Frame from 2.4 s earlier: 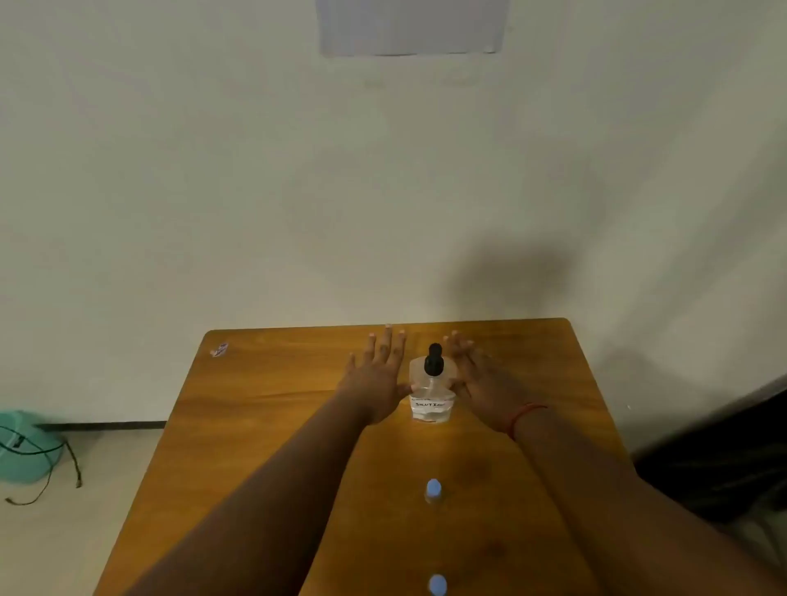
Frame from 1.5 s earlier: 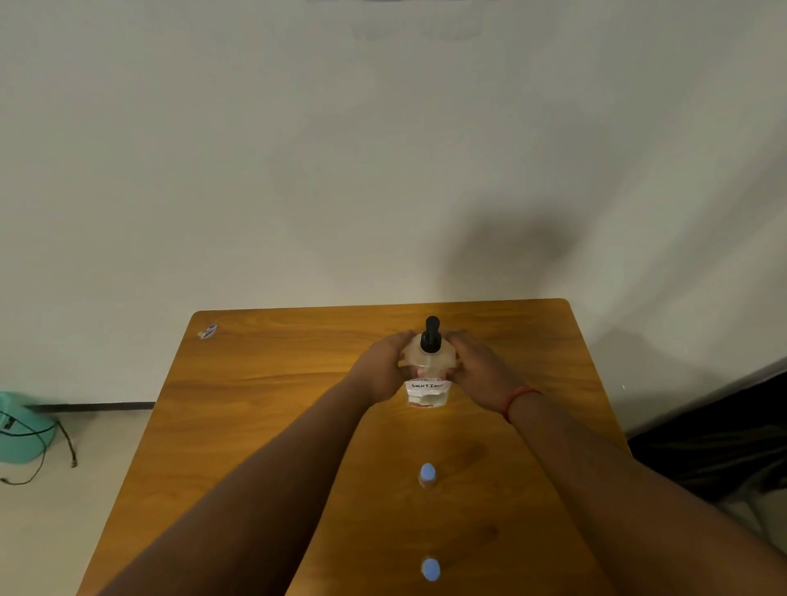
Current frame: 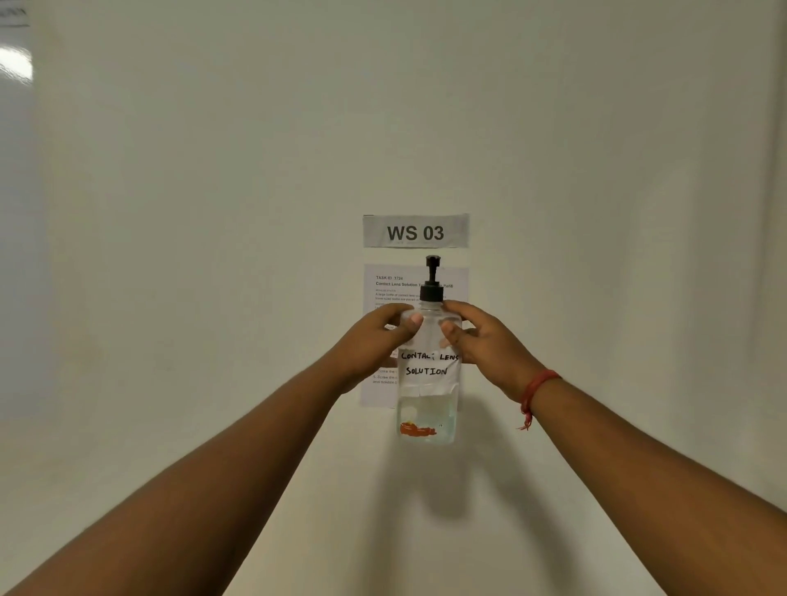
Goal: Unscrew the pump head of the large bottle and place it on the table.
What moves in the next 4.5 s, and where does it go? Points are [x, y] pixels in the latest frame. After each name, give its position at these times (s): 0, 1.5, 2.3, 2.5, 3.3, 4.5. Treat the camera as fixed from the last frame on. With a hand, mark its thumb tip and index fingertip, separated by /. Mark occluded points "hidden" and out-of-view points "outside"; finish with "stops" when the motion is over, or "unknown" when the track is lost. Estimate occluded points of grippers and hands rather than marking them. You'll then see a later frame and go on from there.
black pump head with tube: [432, 284] [442, 267] [439, 280] stops
left hand: [423, 313]/[420, 311] [433, 310]/[430, 303] [436, 317]/[430, 312] stops
right hand: [442, 322]/[437, 302] [426, 277]/[426, 275] [436, 282]/[445, 274] [442, 279]/[446, 269] [441, 276]/[451, 263] [440, 282]/[456, 266]

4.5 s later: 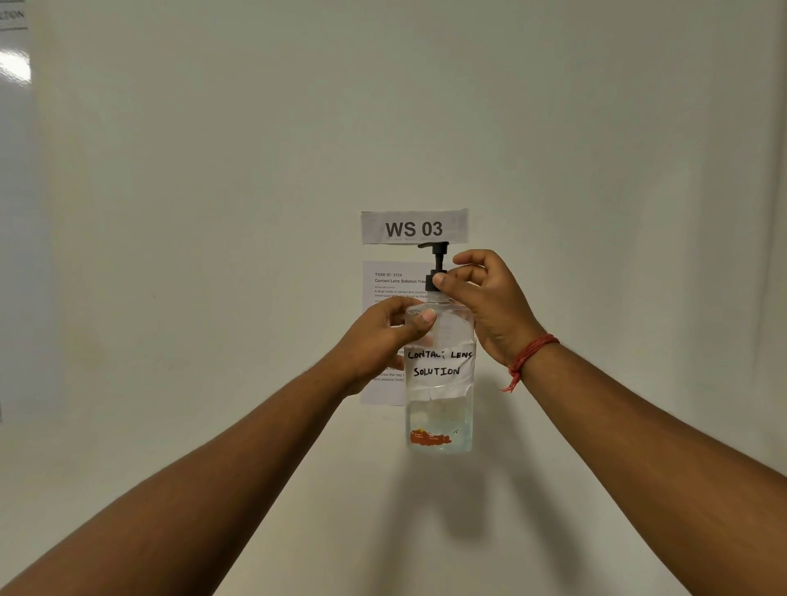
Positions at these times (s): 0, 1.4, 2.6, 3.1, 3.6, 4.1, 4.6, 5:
right hand: [437, 278]/[454, 261] [439, 280]/[455, 264] [444, 279]/[455, 269] [441, 280]/[450, 271] [440, 282]/[450, 271] [447, 281]/[452, 272] [453, 283]/[454, 273] [443, 288]/[449, 275]

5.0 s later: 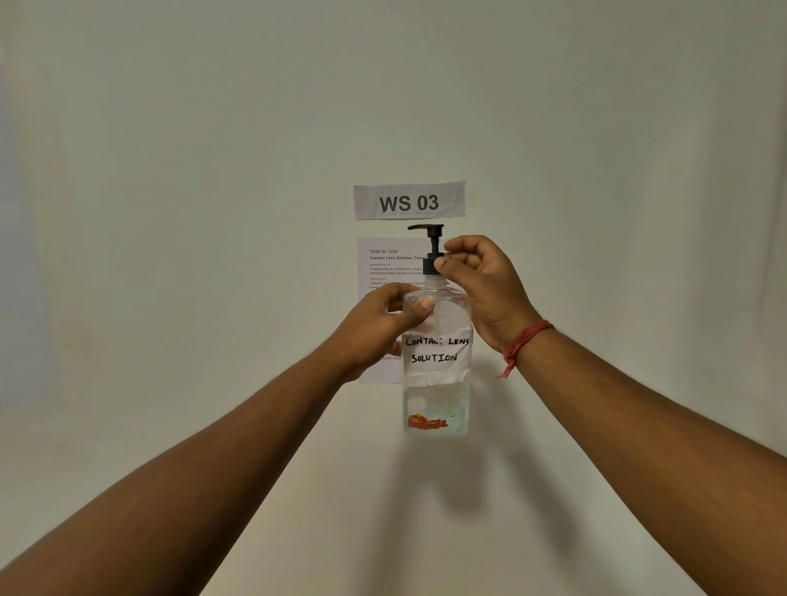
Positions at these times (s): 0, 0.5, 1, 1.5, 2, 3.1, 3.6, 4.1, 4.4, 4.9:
large clear labelled bottle: [437, 360] [433, 373] [425, 397] [412, 412] [425, 451] outside outside outside outside outside
black pump head with tube: [434, 258] [445, 240] [467, 219] [517, 186] [508, 351] outside outside outside outside outside
left hand: [433, 299]/[424, 292] [432, 312]/[424, 306] [423, 343]/[414, 330] [409, 369]/[402, 352] [418, 417]/[411, 398] outside outside outside outside outside
right hand: [438, 262]/[444, 248] [449, 241]/[443, 228] [475, 214]/[471, 201] [532, 174]/[526, 163] [512, 334]/[508, 323] outside outside outside outside outside

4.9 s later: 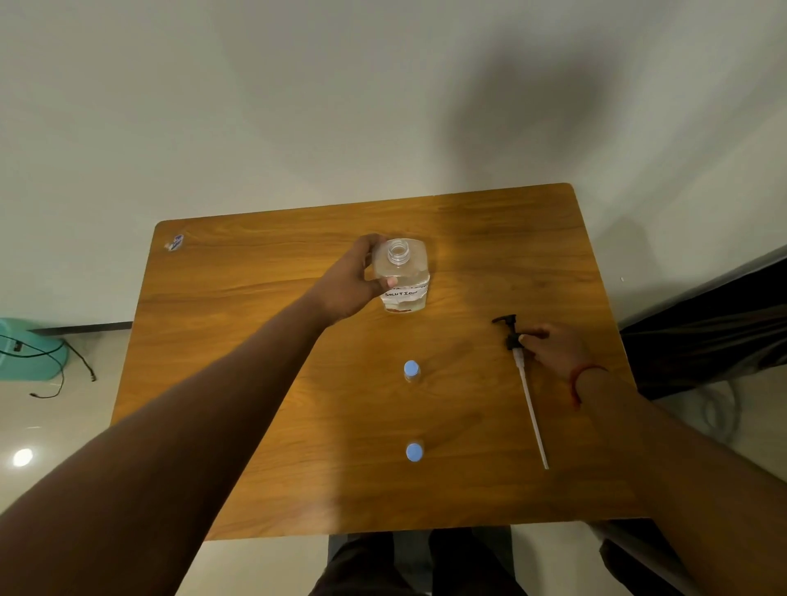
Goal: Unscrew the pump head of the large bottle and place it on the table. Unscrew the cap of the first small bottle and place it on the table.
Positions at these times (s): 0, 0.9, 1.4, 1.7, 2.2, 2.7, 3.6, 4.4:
small clear bottle: [412, 377] [412, 377] [408, 368] [408, 334] [391, 150] hidden hidden hidden
small blue cap: [412, 367] [412, 367] [411, 351] [413, 308] [391, 60] hidden hidden hidden
left hand: [393, 282]/[386, 242] [365, 347]/[360, 334] [391, 350]/[398, 332] [395, 318]/[413, 303] [379, 102]/[408, 97] unknown
right hand: [522, 335]/[522, 328] [408, 375]/[402, 351] [410, 355]/[399, 346] [421, 308]/[405, 298] [410, 54]/[364, 50] unknown

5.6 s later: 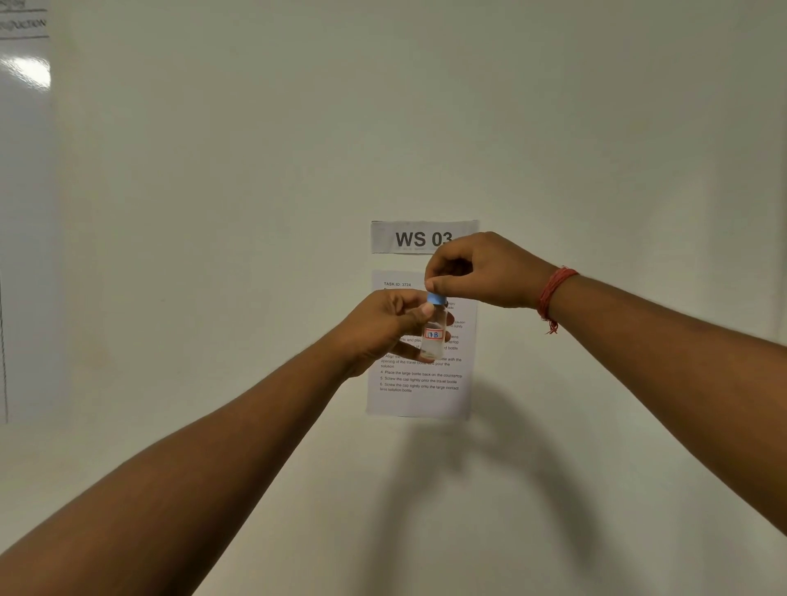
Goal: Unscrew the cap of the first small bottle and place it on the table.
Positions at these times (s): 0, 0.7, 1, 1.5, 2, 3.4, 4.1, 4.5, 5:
small clear bottle: [433, 334] [437, 339] [437, 340] [440, 341] [437, 339] [439, 344] [436, 345] [437, 345] [438, 352]
small blue cap: [437, 299] [440, 303] [440, 304] [443, 306] [439, 301] [441, 309] [439, 306] [440, 301] [451, 305]
left hand: [433, 303]/[447, 307] [437, 309]/[450, 311] [437, 312]/[450, 315] [438, 315]/[452, 318] [436, 311]/[449, 313] [437, 317]/[449, 321] [435, 319]/[448, 322] [436, 318]/[448, 320] [435, 330]/[447, 330]
right hand: [430, 282]/[427, 283] [439, 291]/[428, 287] [432, 287]/[432, 285] [437, 289]/[433, 284] [437, 289]/[426, 284] [436, 295]/[435, 295] [439, 295]/[429, 293] [444, 292]/[431, 290] [459, 298]/[447, 297]

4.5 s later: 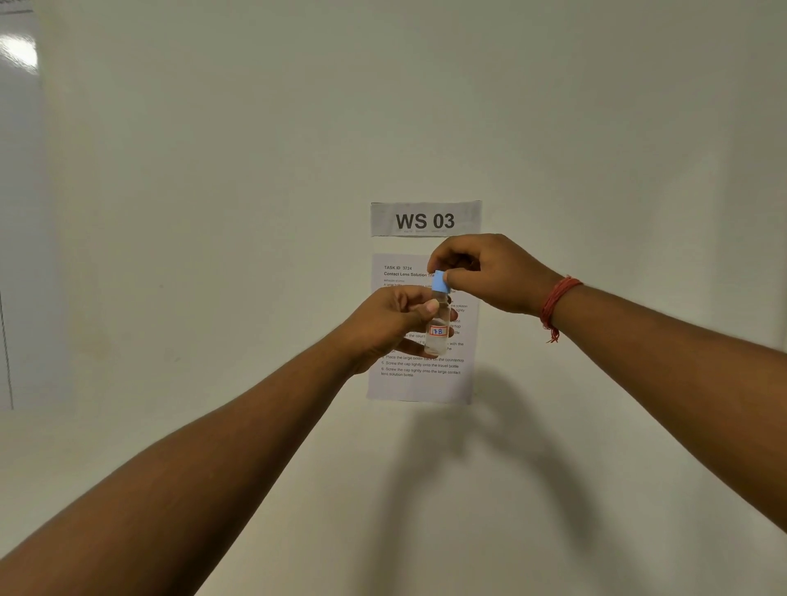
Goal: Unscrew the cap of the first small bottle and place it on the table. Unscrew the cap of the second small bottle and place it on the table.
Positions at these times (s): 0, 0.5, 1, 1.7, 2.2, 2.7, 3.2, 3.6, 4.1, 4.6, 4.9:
small clear bottle: [438, 328] [438, 335] [437, 388] outside outside outside outside outside outside stops
small blue cap: [440, 283] [452, 287] [463, 357] outside outside outside outside outside outside stops
left hand: [437, 301]/[449, 303] [435, 313]/[448, 313] [433, 370]/[442, 366] outside outside outside outside outside outside outside outside
right hand: [444, 273]/[431, 272] [460, 280]/[447, 278] [468, 352]/[460, 349] outside outside outside outside outside outside outside outside

